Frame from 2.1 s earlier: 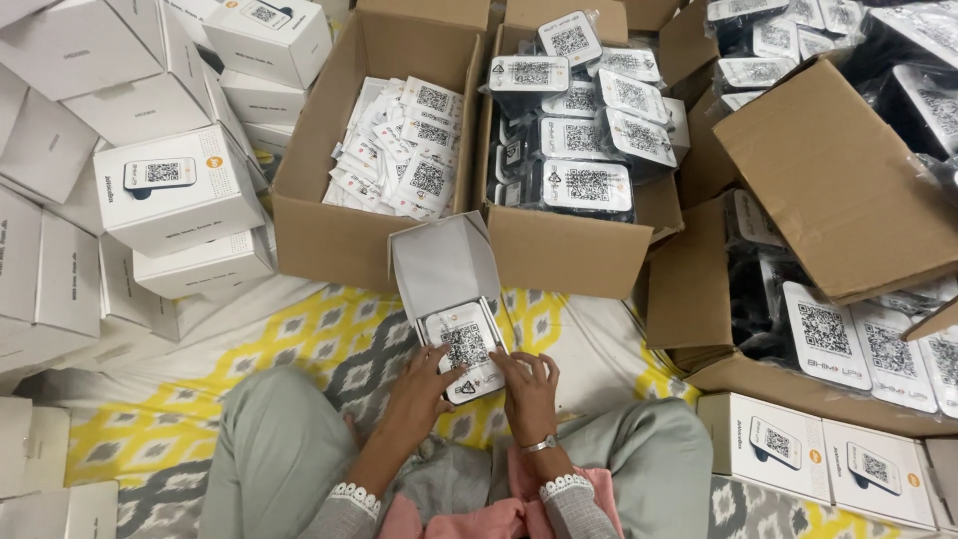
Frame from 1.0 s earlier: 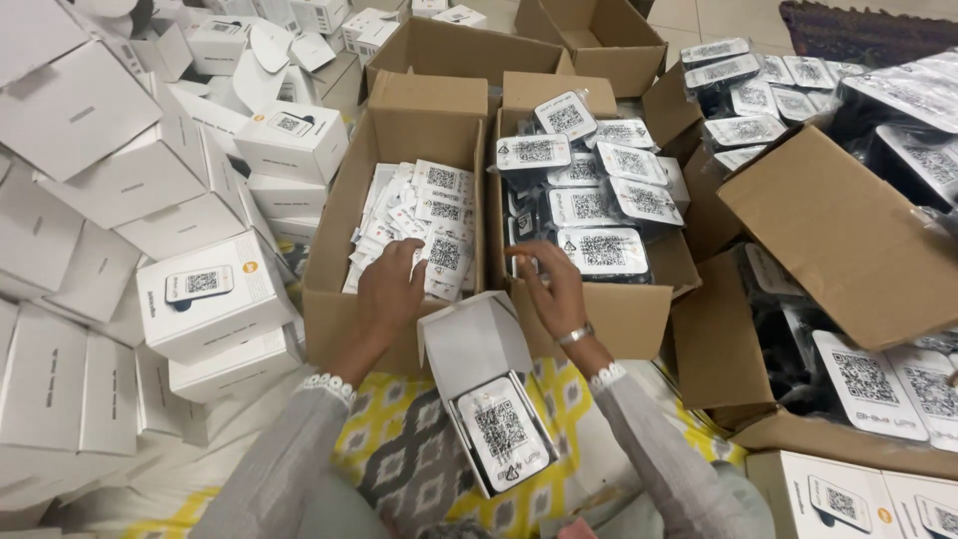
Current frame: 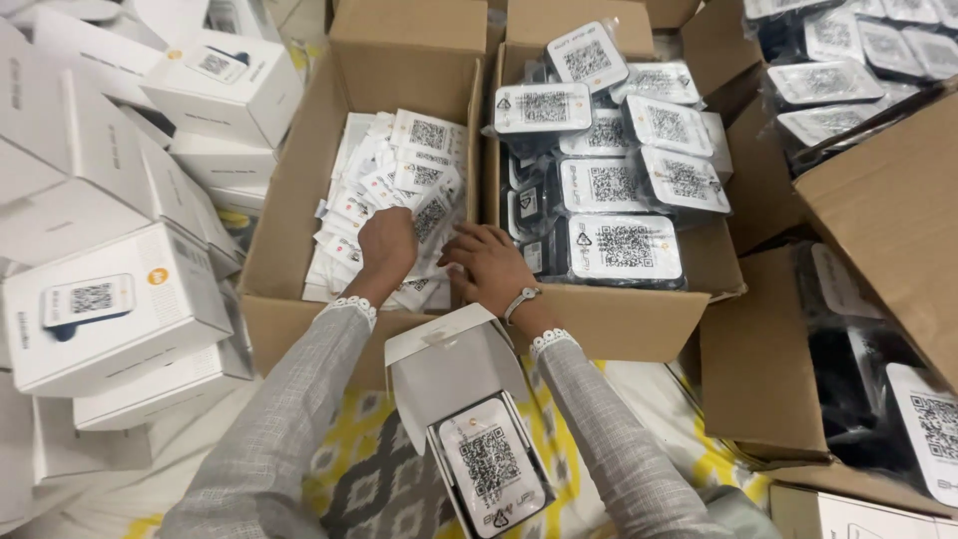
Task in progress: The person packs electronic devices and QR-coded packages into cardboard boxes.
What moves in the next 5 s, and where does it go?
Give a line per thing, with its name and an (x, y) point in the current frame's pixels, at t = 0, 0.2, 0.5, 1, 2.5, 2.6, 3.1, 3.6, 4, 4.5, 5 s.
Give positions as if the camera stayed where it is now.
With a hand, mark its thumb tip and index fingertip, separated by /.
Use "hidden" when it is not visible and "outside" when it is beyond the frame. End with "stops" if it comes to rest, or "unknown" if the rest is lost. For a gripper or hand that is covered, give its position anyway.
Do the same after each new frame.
white product box: (482, 449) (482, 449) (482, 449) (482, 449) (483, 446) (489, 450) (485, 446) (498, 449) (500, 476) (500, 470) (507, 468)
white QR code packet: (428, 217) (399, 184) (488, 362) (496, 461) (493, 481) (497, 484) hidden hidden hidden hidden hidden
left hand: (406, 223)/(405, 228) (362, 193)/(359, 194) (437, 400)/(431, 376) (476, 487)/(452, 467) (384, 401)/(396, 386) (398, 398)/(412, 375) (392, 432)/(416, 409) (403, 445)/(443, 417) (417, 454)/(441, 422) (432, 451)/(444, 426) (474, 476)/(447, 453)
right hand: (453, 272)/(447, 265) (498, 255)/(488, 231) (603, 430)/(610, 384) (565, 482)/(576, 443) (499, 518)/(491, 481) (499, 518)/(493, 482) (452, 492)/(455, 471) (466, 476)/(467, 442) (558, 490)/(569, 461) (554, 477)/(553, 449) (550, 438)/(541, 414)

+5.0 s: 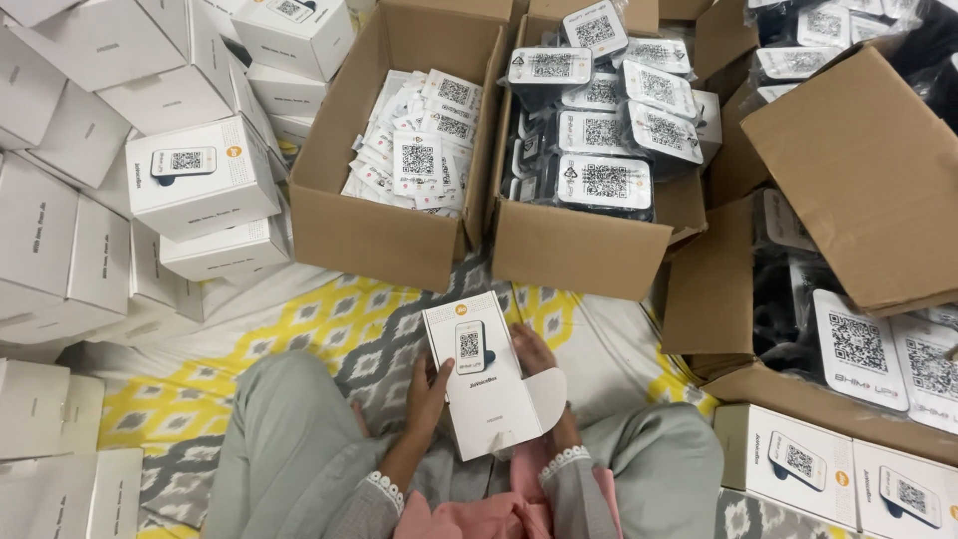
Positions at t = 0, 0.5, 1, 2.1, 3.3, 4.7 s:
white product box: (481, 367) (480, 362) (488, 371) (468, 341) (470, 342) (482, 351)
left hand: (450, 362)/(432, 350) (462, 373)/(435, 343) (478, 450)/(459, 356) (431, 283)/(442, 308) (429, 279)/(437, 294) (444, 332)/(455, 317)
right hand: (517, 340)/(514, 325) (541, 351)/(514, 328) (549, 347)/(527, 335) (456, 360)/(446, 319) (455, 354)/(449, 323) (502, 366)/(523, 339)

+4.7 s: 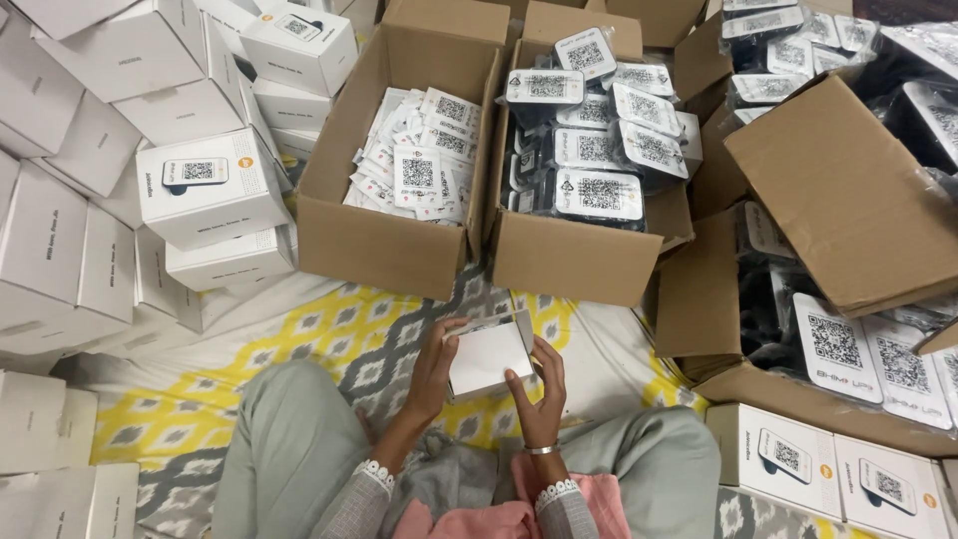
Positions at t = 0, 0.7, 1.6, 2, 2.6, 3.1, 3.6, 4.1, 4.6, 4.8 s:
white product box: (488, 356) (493, 365) (501, 359) (498, 360) (531, 361) (800, 492) (867, 453) (860, 449) (880, 458) (910, 466)
left hand: (453, 336)/(462, 322) (500, 356)/(483, 325) (507, 324)/(501, 319) (518, 393)/(487, 317) (563, 430)/(595, 398) outside (815, 492)/(885, 488) (833, 483)/(903, 479) (861, 505)/(921, 489) (851, 492)/(902, 485)
right hand: (509, 370)/(528, 344) (514, 365)/(525, 349) (493, 383)/(524, 351) (511, 393)/(529, 350) (628, 376)/(571, 363) outside/(810, 530) (848, 488)/(919, 485) outside outside (957, 505)/outside

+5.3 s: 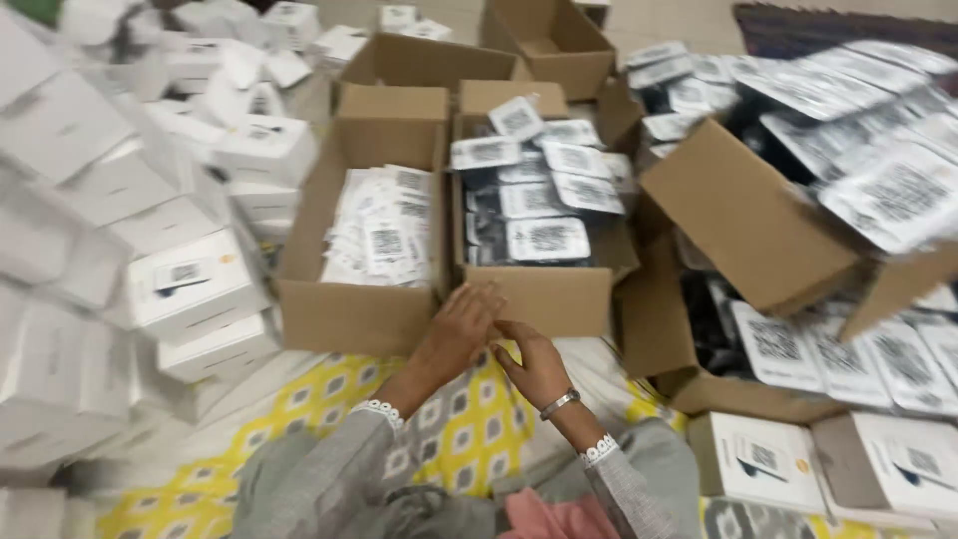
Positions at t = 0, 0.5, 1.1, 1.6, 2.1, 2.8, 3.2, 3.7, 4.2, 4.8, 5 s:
white product box: (195, 284) (198, 272) (286, 330) (465, 396) (454, 401) (444, 393) (451, 391) (446, 400) (450, 433) (456, 410) (452, 409)
left hand: (484, 336)/(501, 303) (167, 299)/(142, 283) (282, 382)/(240, 372) (413, 405)/(428, 413) (409, 414)/(412, 426) (414, 417)/(422, 423) (368, 400)/(413, 421) (435, 449)/(435, 413) (470, 472)/(446, 456) (484, 438)/(455, 443) (506, 396)/(482, 407)
right hand: (497, 350)/(497, 322) (274, 317)/(289, 292) (331, 320)/(340, 310) (507, 420)/(503, 420) (508, 417)/(508, 408) (402, 458)/(426, 393) (424, 447)/(435, 408) (459, 433)/(462, 405) (477, 417)/(495, 427) (526, 370)/(527, 358) (556, 363)/(549, 361)

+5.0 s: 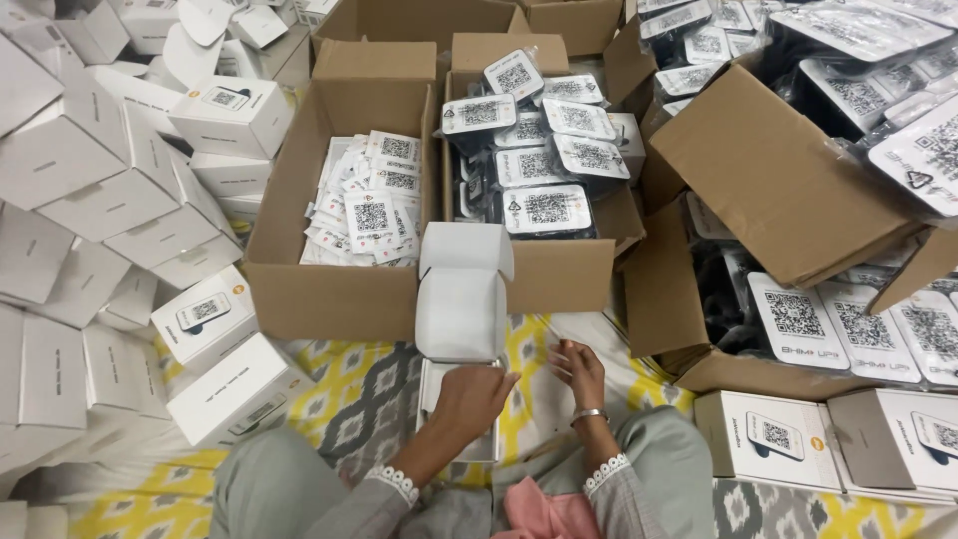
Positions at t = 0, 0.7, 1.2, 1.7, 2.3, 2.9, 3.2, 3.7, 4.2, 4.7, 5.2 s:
plastic-wrapped QR device: (546, 210) (547, 210) (531, 210) (537, 223) (592, 225) (488, 407) (445, 404) (469, 387) (467, 398) (459, 419) (468, 406)
left hand: (517, 381)/(492, 394) (557, 219)/(499, 190) (557, 225)/(510, 188) (534, 252)/(524, 200) (569, 240)/(581, 226) (497, 396)/(498, 385) (440, 386)/(455, 393) (469, 416)/(471, 403) (431, 433)/(432, 421) (431, 426)/(432, 407) (444, 403)/(447, 377)
right hand: (567, 344)/(560, 342) (577, 322)/(551, 325) (584, 323)/(555, 326) (585, 321)/(558, 324) (600, 322)/(580, 319) (519, 370)/(512, 346) (487, 401)/(476, 366) (495, 402)/(480, 396) (507, 430)/(503, 401) (485, 448)/(482, 402) (449, 461)/(451, 403)

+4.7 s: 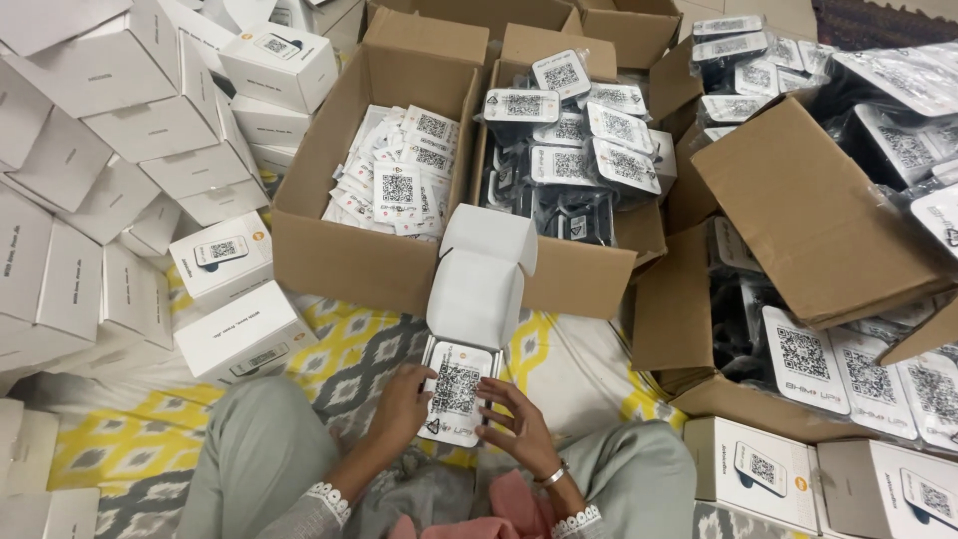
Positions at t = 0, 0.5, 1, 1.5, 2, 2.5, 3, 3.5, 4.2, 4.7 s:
white product box: (460, 382) (469, 356) stops
plastic-wrapped QR device: (455, 394) (467, 384) (471, 373) (464, 363) stops
white QR code packet: hidden hidden hidden hidden hidden hidden hidden (381, 203) (416, 272) (423, 309)
white QR code packet: hidden hidden hidden hidden hidden hidden hidden hidden (444, 263) (545, 354)
left hand: (427, 394)/(431, 376) (445, 374)/(452, 350) (450, 373)/(455, 339) (402, 325)/(411, 313) (371, 195)/(369, 198) (395, 202)/(382, 212) (406, 203)/(404, 206) (387, 208)/(387, 198) (389, 313)/(386, 316) (395, 343)/(395, 339)
right hand: (479, 425)/(484, 380) (440, 431)/(453, 375) (449, 411)/(461, 364) (461, 361)/(455, 340) (379, 254)/(383, 216) (387, 261)/(384, 223) (388, 260)/(385, 224) (386, 260)/(382, 223) (394, 334)/(416, 309) (532, 379)/(526, 382)

